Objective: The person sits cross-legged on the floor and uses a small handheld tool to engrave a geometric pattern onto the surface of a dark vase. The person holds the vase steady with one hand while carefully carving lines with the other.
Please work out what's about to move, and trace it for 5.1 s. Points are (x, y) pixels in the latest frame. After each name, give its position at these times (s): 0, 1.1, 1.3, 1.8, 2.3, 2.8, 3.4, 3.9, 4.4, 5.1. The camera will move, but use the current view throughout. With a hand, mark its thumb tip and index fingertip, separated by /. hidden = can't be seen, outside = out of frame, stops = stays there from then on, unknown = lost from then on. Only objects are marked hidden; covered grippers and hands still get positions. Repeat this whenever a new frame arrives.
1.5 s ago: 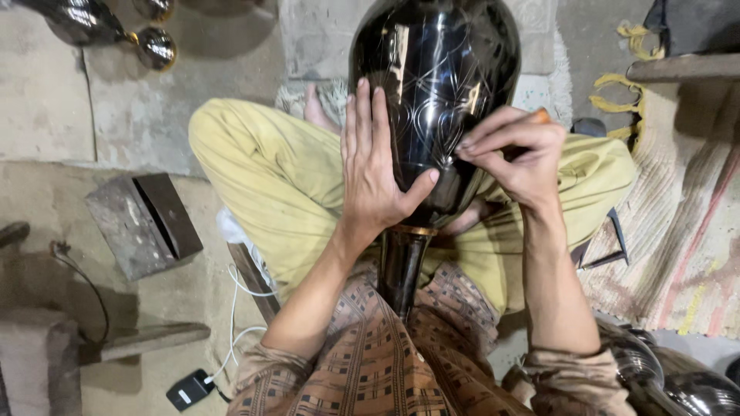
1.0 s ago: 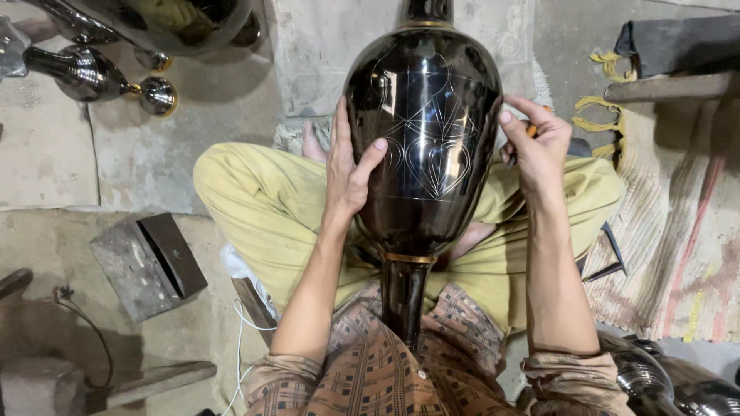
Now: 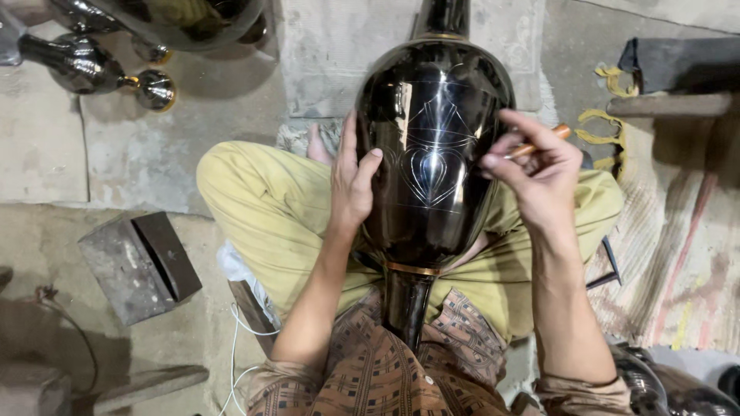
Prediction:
orange-handled engraving tool: (530, 147) (504, 124) (507, 124) (509, 129) (513, 138) (516, 150) (517, 168) (515, 178) (517, 185) (511, 197)
left hand: (379, 152)/(352, 108) (400, 166)/(376, 112) (400, 166)/(376, 112) (401, 165)/(377, 112) (402, 166)/(376, 113) (401, 166)/(377, 112) (403, 163)/(378, 113) (405, 162)/(379, 114) stops
right hand: (488, 161)/(503, 119) (461, 148)/(462, 136) (464, 145)/(464, 142) (466, 146)/(468, 146) (467, 148)/(470, 149) (471, 155)/(474, 154) (471, 163)/(476, 166) (472, 169)/(477, 172) (475, 172)/(481, 178) (469, 181)/(475, 188)

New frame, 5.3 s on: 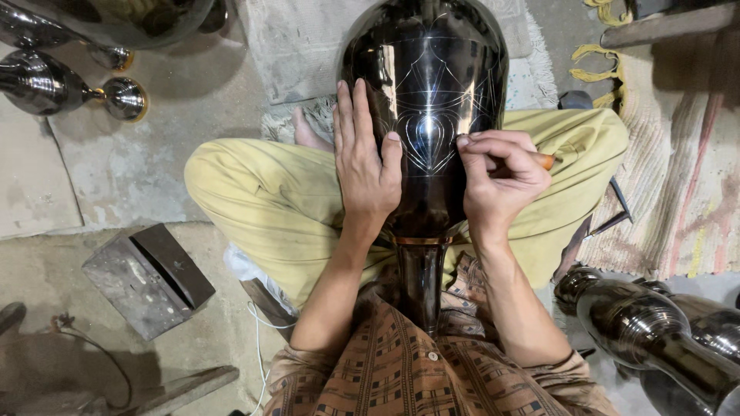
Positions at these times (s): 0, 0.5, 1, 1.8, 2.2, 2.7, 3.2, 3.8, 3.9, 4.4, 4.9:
large black engraved vase: (423, 116) (421, 116) (418, 117) (415, 117) (414, 116) (415, 113) (435, 117) (435, 122) (434, 120) (441, 110) (425, 119)
orange-handled engraving tool: (509, 151) (506, 158) (499, 165) (493, 174) (491, 179) (487, 179) (563, 129) (549, 126) (556, 125) (532, 177) (575, 150)
left hand: (394, 134)/(358, 82) (391, 133)/(355, 81) (389, 134)/(352, 81) (387, 134)/(351, 82) (386, 133)/(350, 81) (388, 128)/(351, 76) (372, 99)/(344, 50) (346, 104)/(348, 74) (346, 111)/(347, 83) (461, 201)/(398, 115) (448, 197)/(444, 171)
right hand: (464, 141)/(470, 147) (461, 144)/(466, 152) (455, 152)/(459, 161) (447, 157)/(452, 167) (444, 162)/(447, 172) (445, 166)/(443, 175) (545, 114)/(528, 118) (525, 120)/(526, 100) (535, 123)/(529, 103) (535, 164)/(512, 159) (546, 141)/(568, 117)

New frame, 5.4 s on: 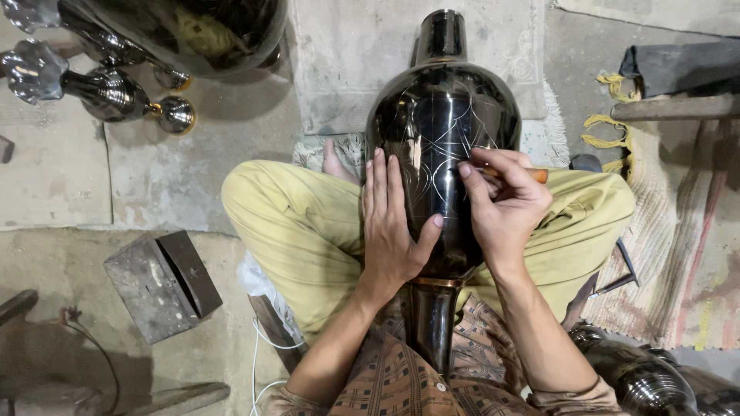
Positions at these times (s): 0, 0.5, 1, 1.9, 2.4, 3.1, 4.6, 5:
orange-handled engraving tool: (509, 172) (516, 173) (521, 180) (518, 182) (521, 179) (518, 180) (513, 177) (510, 175)
right hand: (465, 167)/(476, 152) (473, 166)/(483, 155) (480, 169)/(488, 167) (478, 168)/(484, 167) (482, 168)/(492, 162) (480, 169)/(485, 167) (472, 167)/(479, 165) (470, 164)/(475, 163)

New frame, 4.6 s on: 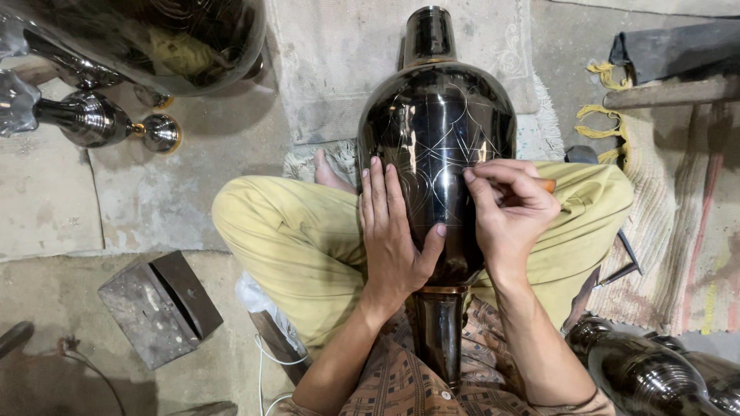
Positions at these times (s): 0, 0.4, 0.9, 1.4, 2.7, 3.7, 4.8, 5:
orange-handled engraving tool: (512, 180) (509, 178) (501, 179) (500, 177) (499, 174) (493, 167) (491, 159) (491, 157)
right hand: (469, 172)/(477, 169) (467, 168)/(472, 168) (461, 171)/(462, 169) (462, 172)/(460, 169) (457, 169)/(459, 169) (459, 170)/(454, 171) stops

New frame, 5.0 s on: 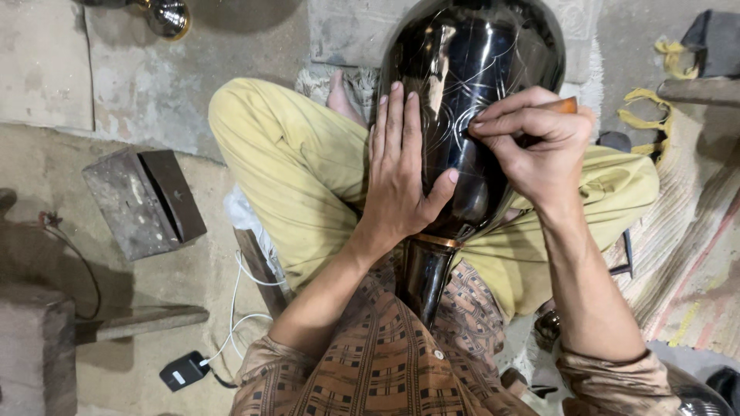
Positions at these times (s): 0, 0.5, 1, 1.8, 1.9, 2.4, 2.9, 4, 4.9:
orange-handled engraving tool: (527, 116) (526, 117) (526, 119) (526, 122) (526, 122) (527, 123) (529, 126) (534, 135) (537, 136)
right hand: (484, 124)/(480, 126) (481, 129)/(480, 130) (481, 137)/(480, 136) (482, 136)/(483, 137) (484, 139)/(483, 140) (485, 142)/(484, 141) (490, 145)/(487, 148) (494, 156)/(495, 158) (495, 160)/(497, 163)

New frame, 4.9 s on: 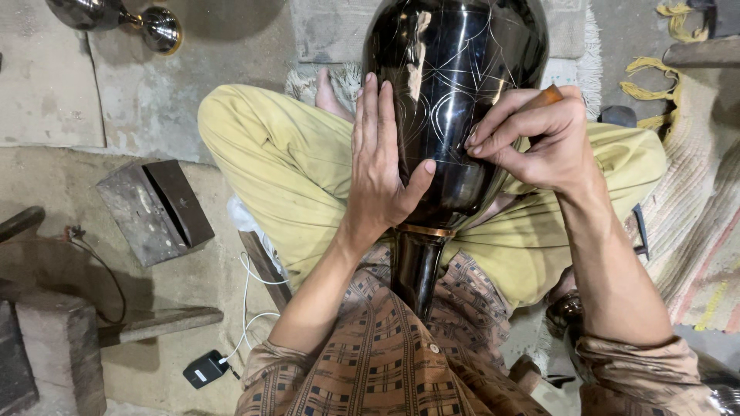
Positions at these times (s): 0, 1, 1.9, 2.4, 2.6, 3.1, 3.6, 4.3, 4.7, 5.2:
large black engraved vase: (449, 106) (462, 98) (461, 99) (464, 98) (463, 97) (465, 95) (467, 94) (471, 95) (476, 95) (477, 94)
orange-handled engraving tool: (519, 116) (562, 75) (560, 76) (567, 81) (564, 83) (568, 93) (568, 104) (568, 119) (569, 129) (570, 141)
left hand: (432, 161)/(380, 85) (444, 160)/(383, 85) (444, 161)/(385, 85) (445, 160)/(386, 86) (444, 159)/(384, 85) (447, 158)/(386, 84) (450, 157)/(389, 80) (454, 158)/(394, 83) stops
right hand: (478, 145)/(479, 147) (513, 95)/(529, 58) (511, 96)/(518, 95) (514, 97)/(523, 97) (513, 99)/(521, 99) (514, 101)/(525, 102) (515, 109)/(527, 108) (519, 119)/(530, 119) (522, 123)/(535, 125) (525, 128)/(535, 132)

